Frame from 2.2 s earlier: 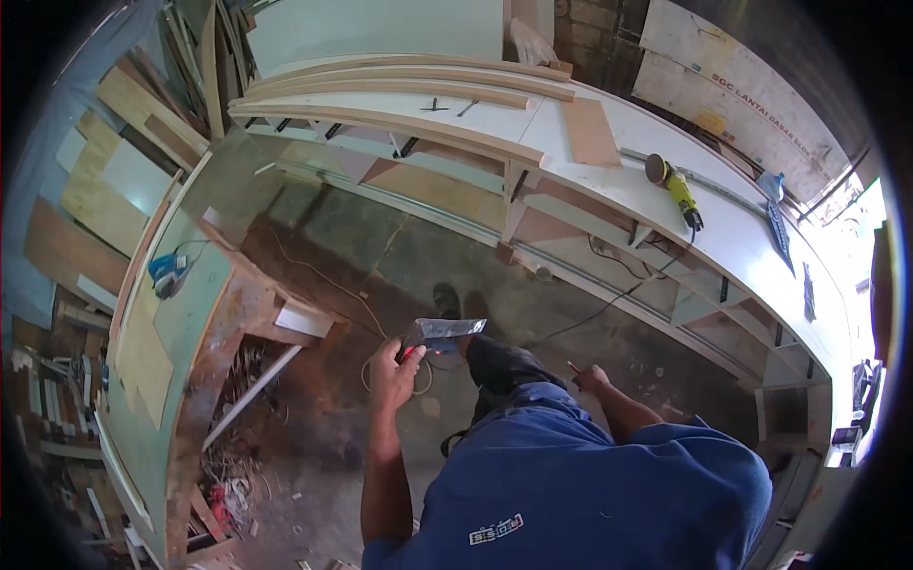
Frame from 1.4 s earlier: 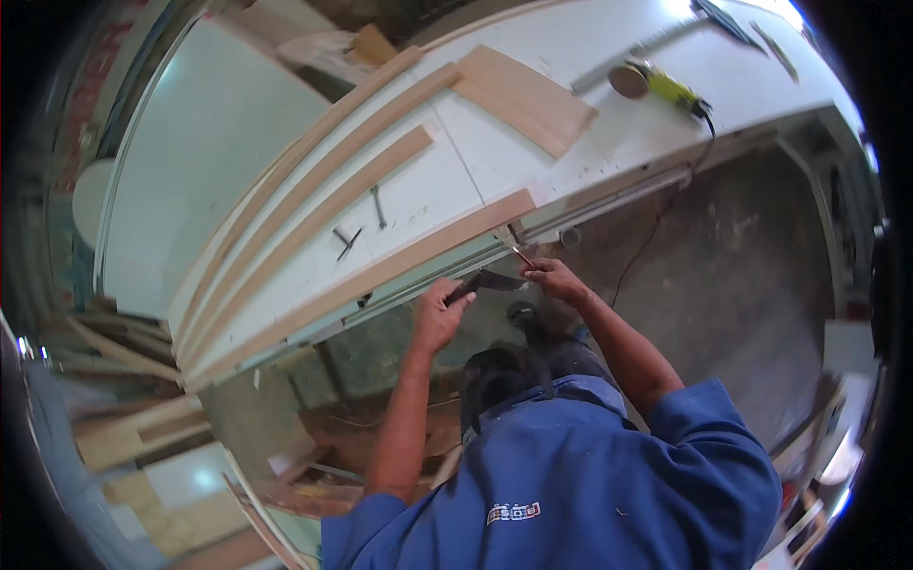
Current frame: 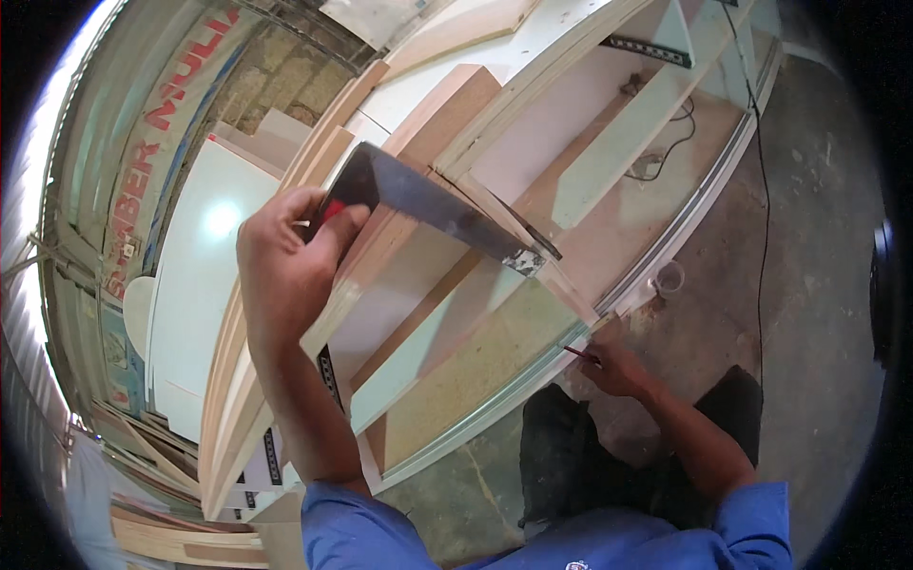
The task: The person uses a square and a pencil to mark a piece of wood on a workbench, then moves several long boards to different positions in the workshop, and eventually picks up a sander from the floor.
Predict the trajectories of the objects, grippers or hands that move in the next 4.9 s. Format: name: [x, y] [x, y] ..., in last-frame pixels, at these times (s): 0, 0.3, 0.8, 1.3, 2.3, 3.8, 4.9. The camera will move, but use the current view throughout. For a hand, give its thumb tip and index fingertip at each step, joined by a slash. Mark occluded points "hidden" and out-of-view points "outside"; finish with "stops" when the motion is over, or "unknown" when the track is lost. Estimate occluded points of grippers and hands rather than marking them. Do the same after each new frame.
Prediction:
red pencil: [578, 353] [588, 341] [601, 340] [595, 350] [593, 350] [629, 271] [611, 285]
left hand: [355, 213]/[346, 215] [338, 191]/[331, 194] [353, 196]/[341, 205] [349, 194]/[346, 190] [347, 193]/[345, 178] [357, 198]/[340, 175] [348, 194]/[333, 168]
right hand: [585, 366]/[589, 359] [593, 356]/[599, 350] [601, 355]/[601, 355] [596, 363]/[602, 359] [599, 363]/[602, 355] [616, 257]/[606, 286] [576, 274]/[565, 277]

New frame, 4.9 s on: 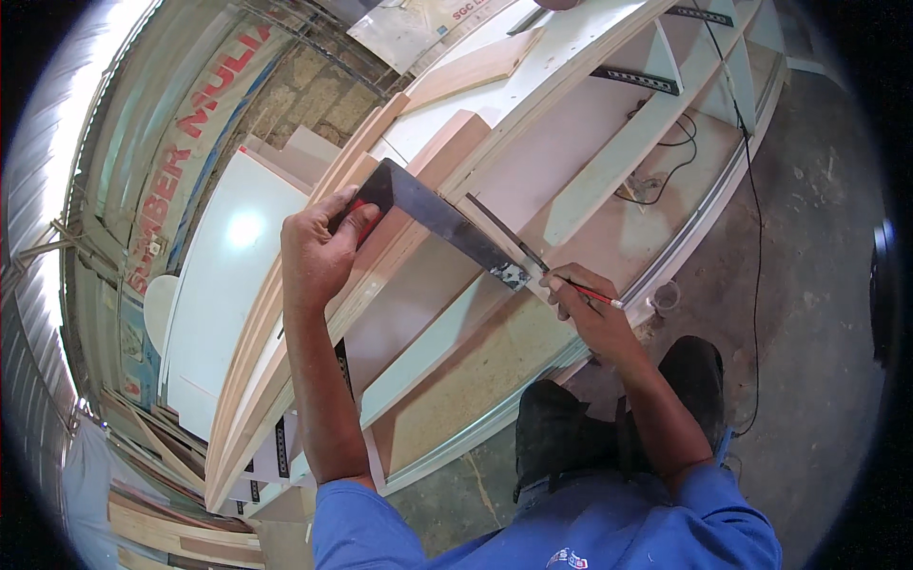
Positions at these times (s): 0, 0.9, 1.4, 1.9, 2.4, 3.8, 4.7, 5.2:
red pencil: [588, 292] [597, 284] [504, 217] [488, 204] [492, 202] [492, 211] [484, 207] [598, 250]
left hand: [369, 209]/[358, 188] [371, 211]/[359, 190] [375, 209]/[360, 190] [378, 210]/[362, 192] [376, 211]/[362, 191] [376, 212]/[363, 192] [372, 213]/[363, 196] [352, 223]/[349, 215]
right hand: [556, 281]/[548, 285] [561, 259]/[545, 261] [473, 206]/[465, 185] [457, 199]/[448, 183] [457, 194]/[449, 182] [460, 203]/[451, 192] [453, 199]/[441, 185] [562, 225]/[550, 227]

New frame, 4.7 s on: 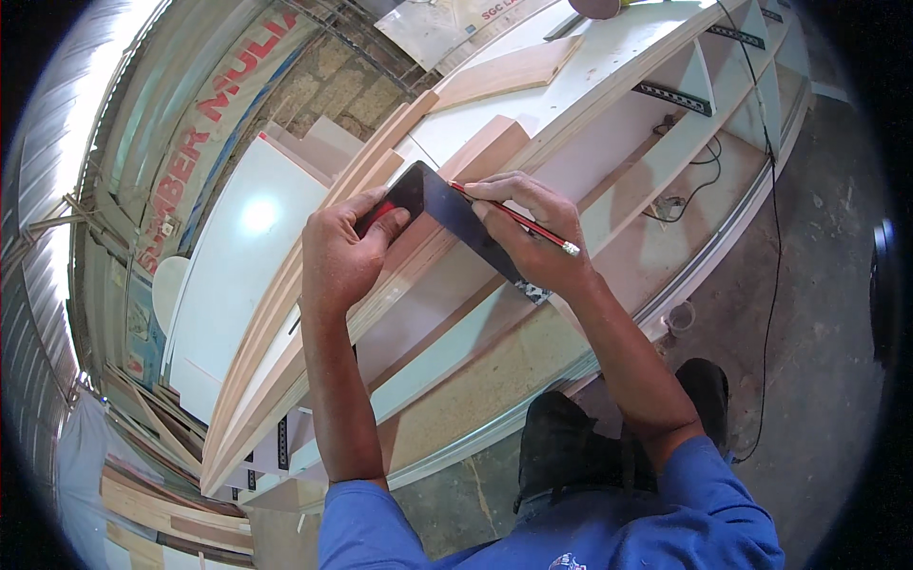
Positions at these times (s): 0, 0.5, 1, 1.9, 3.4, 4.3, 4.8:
steel try square with red and black handle: [451, 208] [443, 219] [424, 303] [511, 151] [446, 207] [446, 204] [440, 189]
red pencil: [518, 219] [630, 274] [636, 310] [630, 197] [499, 250] [518, 202] [475, 164]
left hand: [399, 215]/[390, 196] [378, 225]/[374, 215] [358, 369]/[361, 348] [577, 332]/[525, 216] [451, 303]/[447, 220] [448, 304]/[450, 220] [450, 304]/[452, 215]
right hand: [486, 209]/[475, 193] [597, 246]/[584, 246] [643, 285]/[615, 307] [575, 220]/[577, 222] [441, 254]/[452, 267] [531, 193]/[521, 249] [465, 144]/[475, 179]

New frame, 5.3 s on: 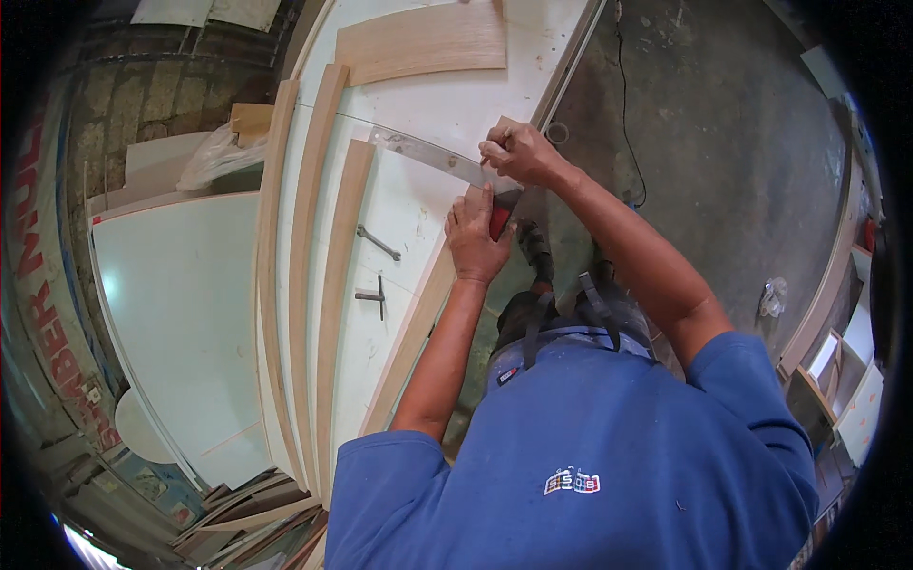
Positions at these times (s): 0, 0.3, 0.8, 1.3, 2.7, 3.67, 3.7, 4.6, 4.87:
steel try square with red and black handle: [454, 165] [458, 167] [459, 166] [459, 24] hidden hidden hidden hidden hidden
red pencil: [492, 154] [530, 157] [525, 169] [515, 29] hidden hidden hidden hidden hidden
long light-brown wooden board: [425, 311] [425, 311] [425, 311] [418, 339] [354, 462] outside outside outside outside
left hand: [511, 228]/[488, 184] [511, 230]/[488, 185] [518, 232]/[473, 185] [411, 341]/[411, 371] [340, 485]/[346, 473] outside outside outside outside
right hand: [484, 146]/[489, 155] [517, 164]/[524, 173] [503, 182]/[514, 193] [487, 32]/[494, 43] [412, 211]/[391, 196] [282, 496]/[279, 504] [287, 500]/[284, 508] [391, 565]/outside outside

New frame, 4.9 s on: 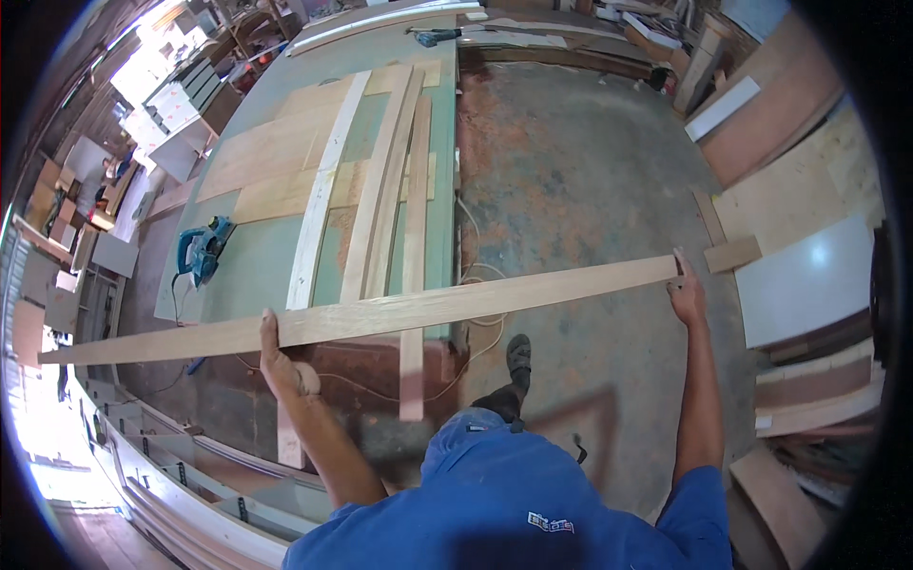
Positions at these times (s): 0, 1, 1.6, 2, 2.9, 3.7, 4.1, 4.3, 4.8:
long light-brown wooden board: [335, 322] [361, 182] [331, 177] [313, 186] [319, 136] [322, 127] [324, 122] stops
left hand: [268, 315]/[275, 307] [345, 174]/[346, 191] [322, 166]/[328, 182] [292, 233]/[297, 237] [297, 189]/[293, 208] [338, 144]/[314, 159] [341, 128]/[321, 137] stops
right hand: [673, 285]/[680, 248] [525, 61]/[509, 51] [430, 37]/[419, 35] [371, 59]/[362, 58] [360, 78]/[349, 77] stops

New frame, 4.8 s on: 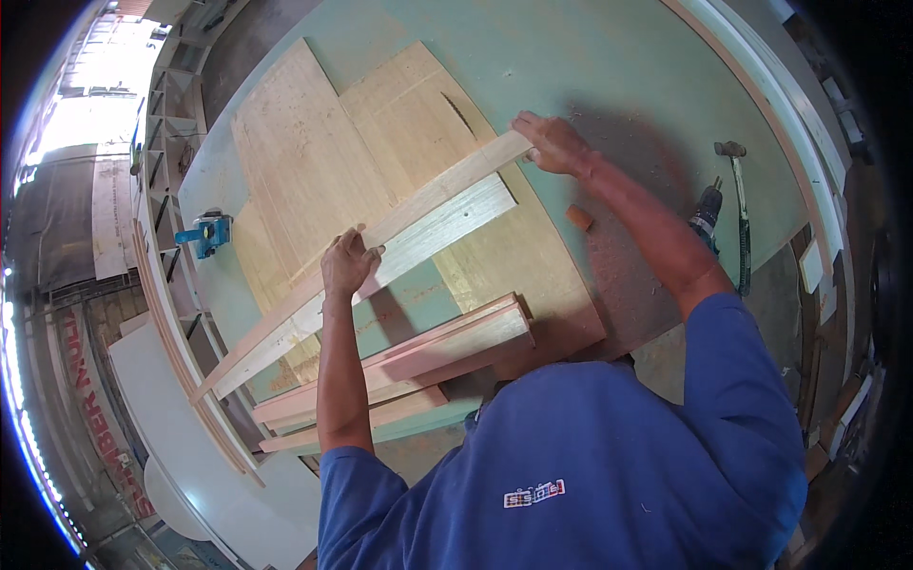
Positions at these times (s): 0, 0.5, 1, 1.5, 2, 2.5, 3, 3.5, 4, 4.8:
long light-brown wooden board: [342, 254] [344, 252] [343, 252] [347, 249] [349, 247] [348, 249] [331, 269] [301, 288] [286, 291] [315, 274]
left hand: [380, 251]/[356, 231] [380, 252]/[357, 230] [381, 251]/[358, 229] [380, 252]/[356, 232] [385, 246]/[362, 226] [417, 278]/[360, 229] [422, 264]/[366, 225] [425, 259]/[367, 217] [345, 407]/[336, 414] [371, 423]/[375, 416]
right hand: [529, 151]/[518, 130] [529, 149]/[517, 127] [530, 151]/[519, 129] [530, 148]/[516, 128] [530, 149]/[514, 126] [529, 152]/[514, 127] [592, 309]/[607, 287] [441, 232]/[421, 197] [442, 221]/[416, 188] [432, 228]/[413, 196]

